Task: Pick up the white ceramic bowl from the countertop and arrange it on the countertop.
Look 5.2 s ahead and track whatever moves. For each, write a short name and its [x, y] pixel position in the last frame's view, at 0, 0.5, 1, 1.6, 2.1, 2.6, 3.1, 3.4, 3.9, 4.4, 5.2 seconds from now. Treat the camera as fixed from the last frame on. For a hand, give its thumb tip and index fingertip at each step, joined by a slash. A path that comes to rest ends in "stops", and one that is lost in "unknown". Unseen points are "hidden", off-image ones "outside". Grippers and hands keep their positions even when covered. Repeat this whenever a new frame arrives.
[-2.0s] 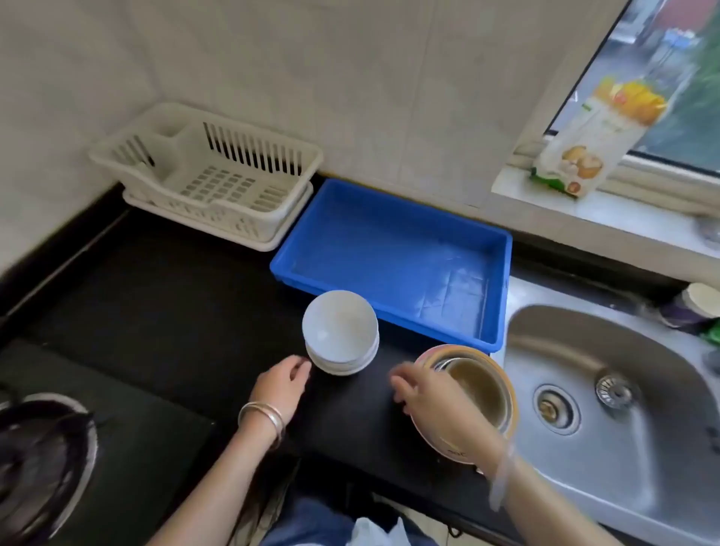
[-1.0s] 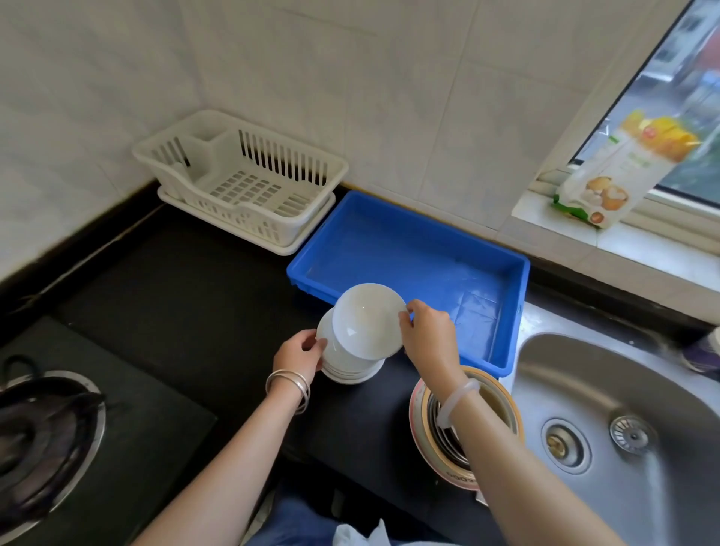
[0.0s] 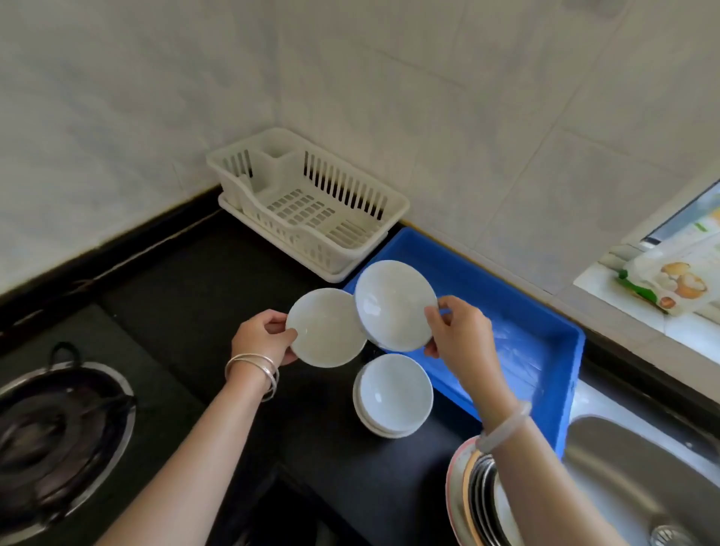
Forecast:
small white ceramic bowl: [396, 305] [273, 270] [241, 258] [235, 254] [211, 230] [202, 222] stops
white ceramic bowl: [326, 328] [204, 287] [174, 277] [175, 275] [156, 254] [151, 249] stops
white ceramic bowl: [396, 393] [396, 393] [396, 393] [396, 393] [396, 393] [396, 393] [396, 393] [396, 393] [396, 393] [395, 391] [432, 381]
white ceramic bowl: hidden hidden hidden hidden hidden hidden hidden hidden hidden [383, 431] [380, 386]
left hand: [295, 331]/[294, 318] [183, 304]/[177, 297] [159, 294]/[148, 290] [162, 294]/[159, 293] [148, 272]/[143, 275] [144, 265]/[138, 268] [147, 268]/[136, 267] [183, 277]/[179, 270] [350, 360]/[350, 345] [361, 378]/[362, 369] [360, 370]/[361, 360]
right hand: [435, 307]/[426, 315] [298, 272]/[297, 272] [259, 267]/[262, 263] [253, 260]/[260, 254] [228, 236]/[234, 232] [218, 231]/[226, 227] [220, 223]/[227, 228] [252, 235]/[244, 238] [406, 368]/[408, 355] [438, 387]/[434, 387] [469, 382]/[467, 373]

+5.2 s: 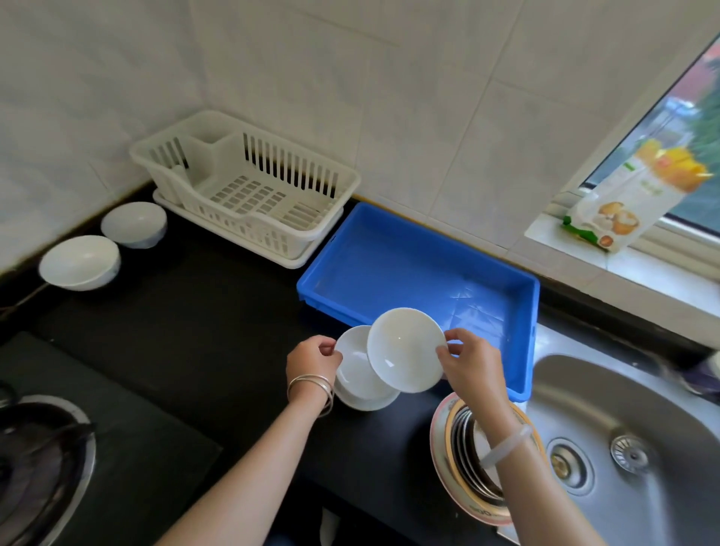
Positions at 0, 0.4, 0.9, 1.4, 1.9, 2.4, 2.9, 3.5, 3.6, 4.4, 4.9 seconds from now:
white ceramic bowl: [406, 350] [357, 303] [237, 276] [204, 265] [196, 265] [194, 262] [179, 248] stops
white ceramic bowl: [357, 364] [292, 323] [164, 318] [133, 301] [134, 300] [133, 298] stops
white ceramic bowl: [367, 402] [367, 402] [367, 402] [367, 402] [367, 402] [367, 402] [367, 402] [367, 402] [367, 402] [369, 375] [374, 372]
left hand: [334, 351]/[334, 341] [259, 326]/[257, 312] [130, 336]/[124, 327] [106, 322]/[98, 316] [111, 322]/[100, 317] [123, 320]/[117, 323] [123, 314]/[115, 317] [132, 319]/[125, 322] [150, 324]/[143, 326] [334, 381]/[329, 362] [336, 383]/[330, 364]
right hand: [442, 345]/[439, 337] [394, 304]/[383, 295] [266, 276]/[264, 270] [230, 268]/[234, 260] [220, 266]/[226, 260] [218, 271]/[226, 268] [202, 257]/[208, 254] [206, 255]/[213, 255] [216, 258]/[219, 255] [392, 367]/[401, 364] [411, 359]/[409, 357]

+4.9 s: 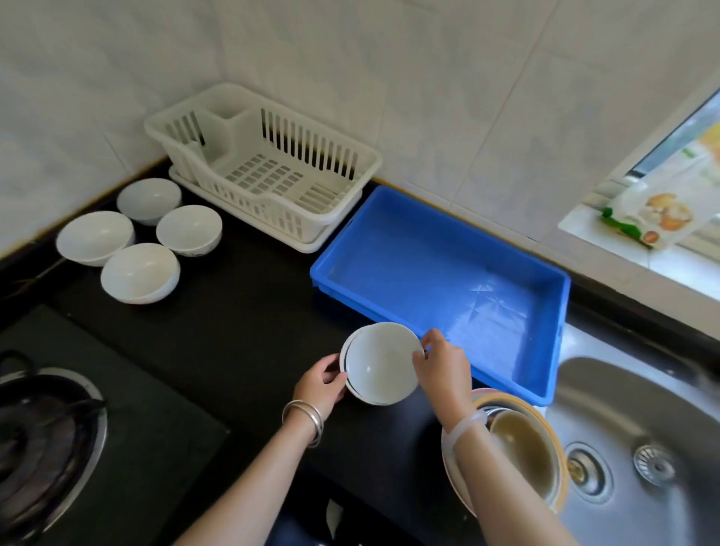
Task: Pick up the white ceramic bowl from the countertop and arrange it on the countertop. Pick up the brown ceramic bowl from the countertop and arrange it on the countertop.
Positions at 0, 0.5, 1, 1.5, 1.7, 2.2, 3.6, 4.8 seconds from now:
white ceramic bowl: [385, 364] [398, 342] [314, 295] [258, 264] [255, 263] [247, 262] [238, 260] [238, 260]
large white ceramic bowl: [345, 358] [356, 371] [246, 331] [187, 311] stops
brown ceramic bowl: [524, 448] hidden hidden hidden hidden hidden hidden [546, 456]
left hand: [344, 373]/[339, 353] [339, 371]/[335, 352] [221, 353]/[210, 341] [169, 338]/[156, 332] [168, 336]/[154, 331] [169, 339]/[162, 339] [380, 375]/[382, 363] [487, 429]/[489, 420]
right hand: [424, 352]/[423, 350] [433, 341]/[431, 334] [339, 296]/[340, 283] [278, 265]/[282, 256] [274, 267]/[278, 258] [268, 264]/[274, 258] [435, 334]/[424, 338] [573, 446]/[581, 453]

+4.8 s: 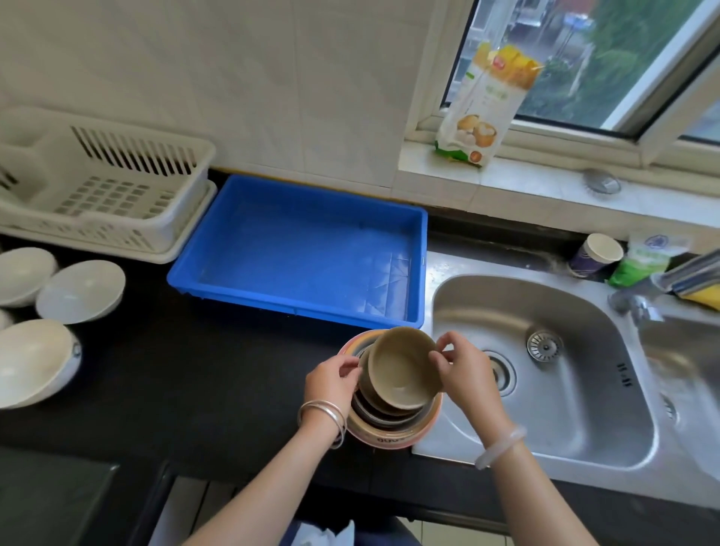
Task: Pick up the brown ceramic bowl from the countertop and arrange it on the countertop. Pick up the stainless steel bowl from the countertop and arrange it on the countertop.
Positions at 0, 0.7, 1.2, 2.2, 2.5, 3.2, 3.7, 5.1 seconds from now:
brown ceramic bowl: [404, 368] [379, 312] [210, 313] [137, 318] stops
brown ceramic bowl: [372, 394] [332, 341] [164, 369] [114, 386] [115, 385] [100, 387] stops
small stainless steel bowl: hidden [381, 377] [381, 377] [381, 377] [381, 377] [381, 377] [381, 377] [426, 364]
left hand: [359, 366]/[362, 357] [300, 343]/[297, 334] [128, 394]/[123, 391] [77, 417]/[68, 413] [76, 417]/[71, 411] [148, 375]/[144, 360] [346, 371]/[342, 353] [354, 360]/[355, 357]
right hand: [433, 352]/[437, 355] [405, 306]/[402, 302] [248, 305]/[241, 303] [175, 313]/[175, 305] [172, 314]/[177, 307] [255, 316]/[253, 326] [416, 365]/[424, 363] [456, 355]/[451, 355]

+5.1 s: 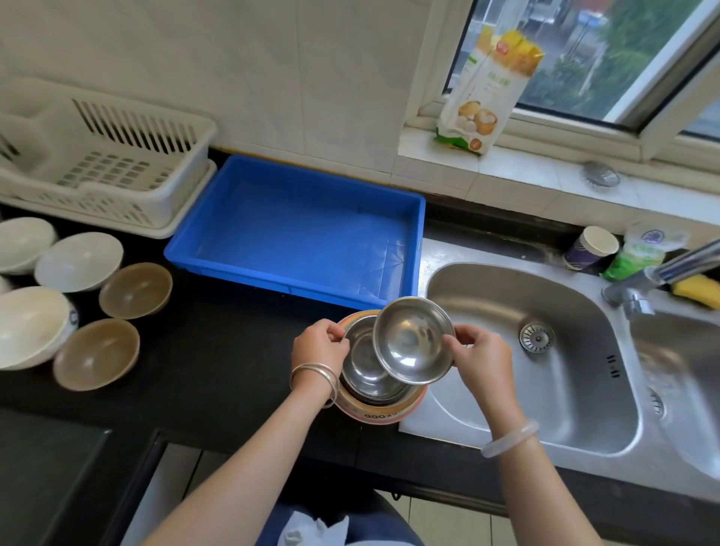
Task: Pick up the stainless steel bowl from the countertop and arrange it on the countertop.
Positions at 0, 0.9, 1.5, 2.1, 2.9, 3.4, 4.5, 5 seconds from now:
small stainless steel bowl: [414, 340] [226, 308] [197, 308] stops
stainless steel bowl: [368, 362] [190, 377] [178, 376] [176, 375] [162, 375] stops
small stainless steel bowl: hidden [367, 350] [367, 350] [367, 350] [367, 350] [367, 350] [402, 348] [412, 342]
left hand: [345, 337]/[346, 334] [147, 395]/[140, 392] [138, 397]/[131, 395] [133, 392]/[131, 392] [158, 365]/[160, 354] [335, 346]/[331, 331] [350, 352]/[341, 334] [349, 341]/[345, 327]
right hand: [445, 336]/[440, 335] [268, 307]/[264, 308] [239, 306]/[235, 305] [228, 303]/[233, 301] [267, 305]/[267, 304] [401, 355]/[422, 336] [440, 349]/[434, 357] [448, 347]/[442, 356]

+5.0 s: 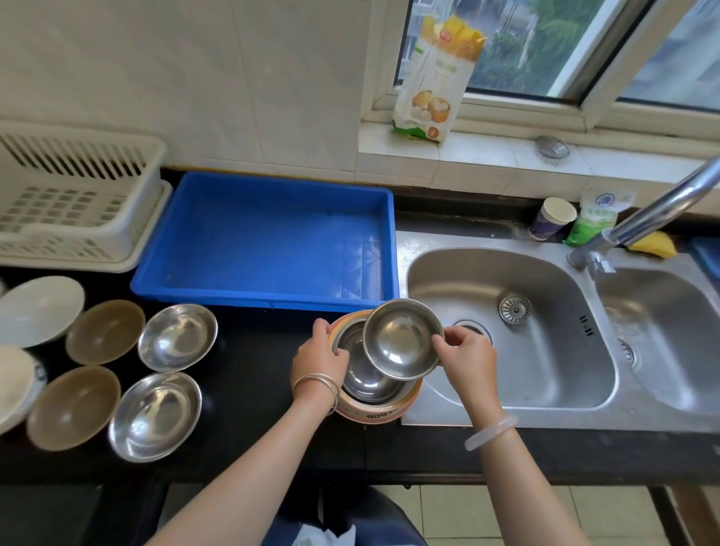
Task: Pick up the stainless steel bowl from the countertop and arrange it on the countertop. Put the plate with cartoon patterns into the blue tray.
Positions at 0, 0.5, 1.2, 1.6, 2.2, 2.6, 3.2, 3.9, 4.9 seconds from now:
small stainless steel bowl: [403, 339] [407, 329] [288, 310] [251, 335] stops
large stainless steel bowl: [366, 371] [363, 358] [254, 373] [246, 416] [247, 422] [242, 421] [234, 419] stops
orange-rimmed bowl: [375, 381] [375, 381] [375, 381] [375, 381] [375, 381] [375, 381] [375, 381] [367, 364] [393, 355]
left hand: [340, 347]/[334, 334] [340, 328]/[340, 329] [213, 377]/[208, 372] [206, 427]/[203, 422] [205, 435]/[205, 437] [204, 432]/[206, 438] [189, 437]/[187, 439] [331, 363]/[321, 352] [345, 333]/[353, 317]
right hand: [437, 336]/[432, 346] [441, 331]/[435, 335] [325, 305]/[318, 307] [290, 328]/[293, 335] [287, 332]/[284, 334] [287, 329]/[280, 330] [287, 321]/[288, 319] [414, 345]/[408, 336] [443, 364]/[440, 352]

